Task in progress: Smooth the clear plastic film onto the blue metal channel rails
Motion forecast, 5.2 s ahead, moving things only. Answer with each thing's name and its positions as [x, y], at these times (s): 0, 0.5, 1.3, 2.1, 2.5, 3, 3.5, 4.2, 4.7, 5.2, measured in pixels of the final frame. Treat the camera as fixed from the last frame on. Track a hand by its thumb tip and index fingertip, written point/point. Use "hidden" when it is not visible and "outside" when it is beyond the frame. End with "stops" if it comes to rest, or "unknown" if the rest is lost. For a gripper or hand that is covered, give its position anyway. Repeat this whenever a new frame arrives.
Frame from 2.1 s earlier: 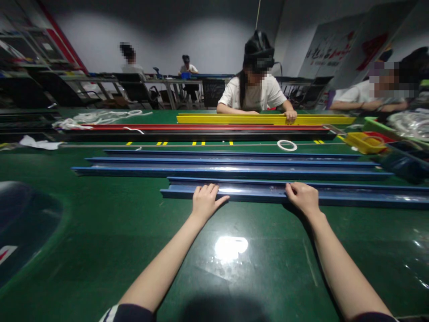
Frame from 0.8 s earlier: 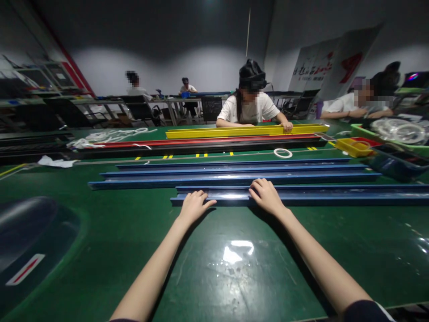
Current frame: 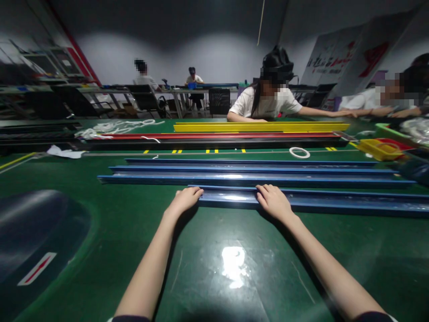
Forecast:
blue metal channel rail: [325, 201] [329, 203] [359, 205] [294, 203] [255, 201] [245, 198] [248, 196] [245, 189] [246, 185] [248, 185]
left hand: [202, 191]/[202, 196] [206, 182]/[203, 185] [247, 192]/[241, 191] [195, 193]/[194, 189] [232, 193]/[230, 191] [227, 192]/[225, 189] [211, 188]/[210, 176] [213, 181]/[212, 173] stops
right hand: [258, 194]/[256, 188] [258, 194]/[256, 188] [279, 194]/[277, 188] [295, 193]/[291, 195] [259, 190]/[258, 197] [256, 189]/[254, 185] [259, 186]/[258, 177] [256, 181]/[255, 179] [256, 177]/[255, 176] [255, 176]/[255, 177]

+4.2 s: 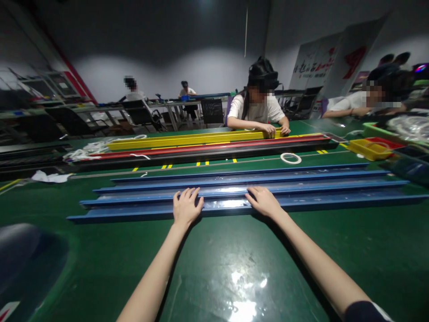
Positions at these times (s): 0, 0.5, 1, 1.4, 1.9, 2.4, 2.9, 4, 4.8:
blue metal channel rail: [235, 177] [235, 177] [235, 177] [235, 177] [235, 177] [235, 177] [237, 173] [237, 168] [239, 182]
left hand: [202, 197]/[201, 188] [204, 194]/[202, 190] [201, 194]/[202, 190] [200, 191]/[201, 187] [206, 183]/[204, 174] [215, 177]/[211, 169] [217, 175]/[212, 169] [216, 173]/[210, 160] [221, 196]/[212, 176]
right hand: [246, 194]/[247, 191] [247, 189]/[247, 188] [246, 188]/[247, 188] [244, 186]/[246, 187] [247, 178]/[245, 174] [236, 172]/[238, 165] [233, 174]/[238, 165] [234, 172]/[242, 162] [253, 188]/[257, 170]

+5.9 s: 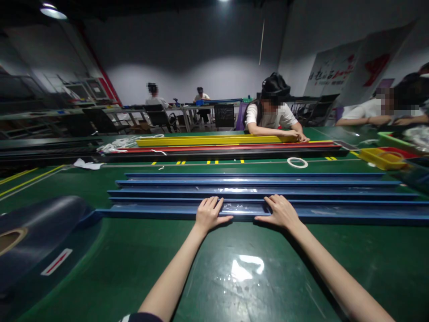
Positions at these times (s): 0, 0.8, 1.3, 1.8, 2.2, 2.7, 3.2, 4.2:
blue metal channel rail: [252, 194] [249, 188] [248, 183] [244, 183] stops
blue metal channel rail: [251, 181] [248, 176] [247, 172] [244, 172] stops
blue metal channel rail: [253, 210] [249, 201] [246, 194] [241, 194] [238, 194] [227, 199] [216, 204] [174, 201]
left hand: [231, 216]/[224, 200] [215, 196]/[216, 184] [204, 191]/[206, 181] [204, 189]/[206, 182] [205, 189]/[206, 182] [214, 191]/[215, 188] [225, 194]/[223, 198] [191, 193]/[191, 195]
right hand: [257, 217]/[265, 200] [246, 205]/[248, 187] [230, 204]/[233, 184] [256, 193]/[257, 190] [260, 193]/[263, 195] [238, 201]/[238, 200] [228, 209]/[228, 205] [300, 196]/[300, 201]

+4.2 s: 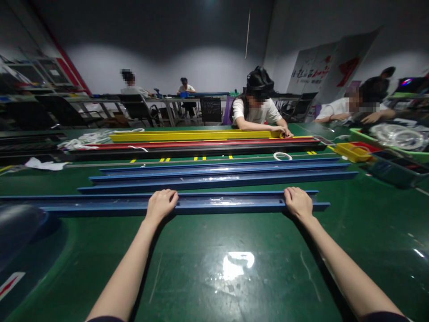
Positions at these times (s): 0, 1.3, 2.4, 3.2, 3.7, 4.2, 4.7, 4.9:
blue metal channel rail: [158, 203] [137, 204] [133, 205] stops
clear plastic film sheet: [231, 276] [231, 276] [234, 260] [243, 220] [237, 208] [226, 200] stops
left hand: [177, 194]/[177, 195] [216, 198]/[216, 192] [219, 196]/[220, 198] [203, 228]/[197, 227] [187, 223]/[184, 225] [171, 187]/[163, 190] [163, 189]/[163, 188] [181, 187]/[181, 184]
right hand: [286, 191]/[286, 195] [252, 218]/[247, 210] [265, 233]/[260, 237] [280, 199]/[276, 201] [284, 195]/[282, 195] [272, 197]/[271, 193] [256, 211]/[256, 200] [254, 217]/[255, 198]

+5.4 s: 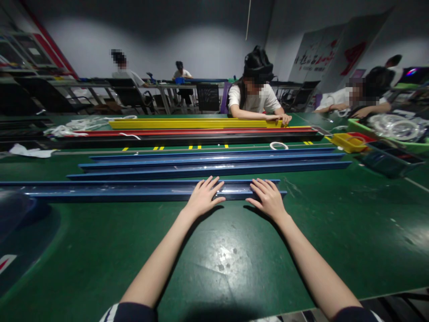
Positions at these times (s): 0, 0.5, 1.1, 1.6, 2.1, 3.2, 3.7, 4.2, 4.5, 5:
blue metal channel rail: [123, 191] [123, 191] [125, 191] [127, 191] [127, 191] [127, 191] [129, 191] [137, 190] [145, 188] [149, 188]
left hand: [225, 199]/[225, 183] [212, 189]/[210, 180] [217, 192]/[215, 186] [225, 201]/[226, 188] [226, 199]/[225, 185] [229, 204]/[230, 190] [230, 202]/[230, 189] [237, 199]/[236, 186] [251, 204]/[252, 191] [246, 201]/[248, 190]
right hand: [248, 199]/[249, 186] [247, 198]/[246, 187] [259, 190]/[256, 189] [246, 200]/[243, 189] [242, 199]/[241, 193] [253, 194]/[251, 189] [248, 195]/[248, 194] [270, 188]/[267, 188] [266, 200]/[262, 191] [275, 196]/[271, 190]

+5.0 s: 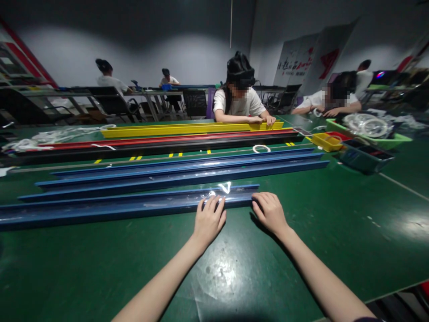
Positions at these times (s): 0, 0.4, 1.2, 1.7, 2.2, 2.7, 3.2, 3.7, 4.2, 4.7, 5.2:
clear plastic film sheet: [194, 198] [193, 197] [187, 198] [185, 198] [183, 199] [181, 199] [177, 199] stops
left hand: [224, 211]/[226, 199] [225, 214]/[230, 200] [221, 209]/[223, 198] [219, 207]/[221, 198] [219, 206]/[221, 200] [219, 204]/[218, 202] [221, 205]/[219, 202] [222, 206]/[221, 201] [222, 205]/[220, 202] stops
right hand: [254, 204]/[250, 197] [244, 215]/[238, 203] [257, 203]/[255, 195] [258, 202]/[254, 196] [258, 201]/[255, 197] [258, 200]/[256, 197] [258, 201]/[257, 197] [258, 201]/[259, 199] stops

